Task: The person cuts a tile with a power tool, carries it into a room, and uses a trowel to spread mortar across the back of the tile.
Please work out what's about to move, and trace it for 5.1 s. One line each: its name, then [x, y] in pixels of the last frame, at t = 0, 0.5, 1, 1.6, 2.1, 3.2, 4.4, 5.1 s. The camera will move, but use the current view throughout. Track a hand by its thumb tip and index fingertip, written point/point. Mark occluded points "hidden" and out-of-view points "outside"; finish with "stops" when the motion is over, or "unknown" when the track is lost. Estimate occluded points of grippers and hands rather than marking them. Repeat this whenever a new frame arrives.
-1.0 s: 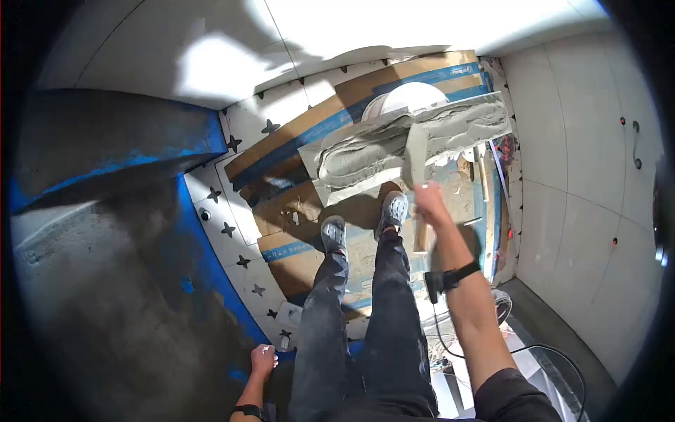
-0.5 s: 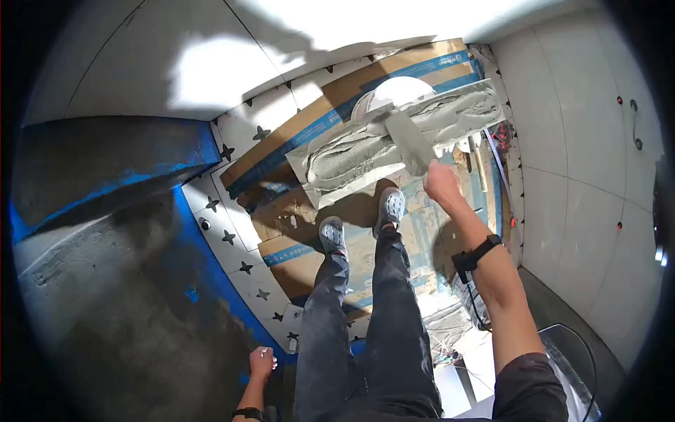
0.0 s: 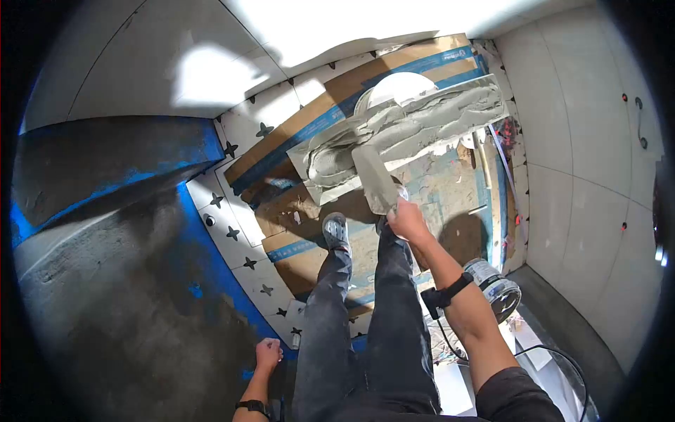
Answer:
metal trowel with wooden handle: [379, 186] [351, 209] [352, 208] [415, 158] [444, 150] [462, 141] [506, 128] [486, 130]
left hand: [278, 341]/[280, 344] [279, 337]/[280, 340] [277, 335]/[278, 339] [286, 332]/[286, 335] [298, 328]/[299, 333] [293, 317]/[289, 321] [344, 307]/[340, 314] [326, 306]/[324, 312]
right hand: [392, 211]/[398, 207] [356, 242]/[365, 236] [375, 236]/[377, 234] [435, 190]/[438, 187] [467, 182]/[467, 178] [458, 167]/[459, 173] [508, 146]/[502, 152] [497, 157]/[500, 156]

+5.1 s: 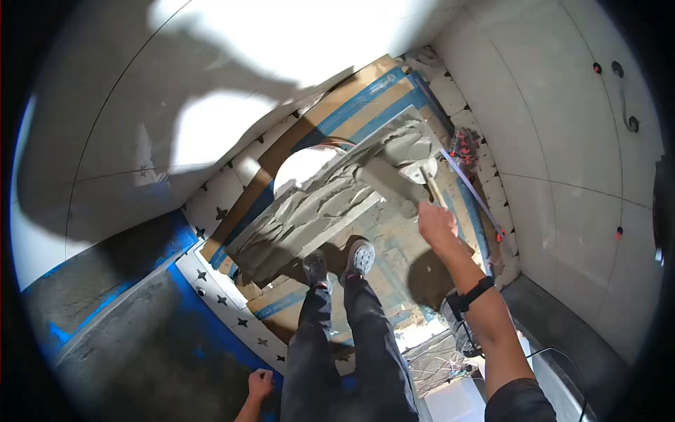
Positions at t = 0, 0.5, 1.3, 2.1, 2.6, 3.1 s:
metal trowel with wooden handle: [398, 190] [339, 223] [424, 164] [422, 194] [452, 205] [484, 341]
left hand: [270, 371]/[272, 375] [260, 372]/[262, 375] [250, 371]/[253, 374] [259, 370]/[259, 371] [263, 358]/[263, 362] [256, 338]/[256, 342]
right hand: [414, 220]/[421, 215] [365, 249]/[369, 243] [441, 192]/[445, 190] [417, 219]/[420, 223] [446, 231]/[450, 235] [474, 358]/[479, 356]

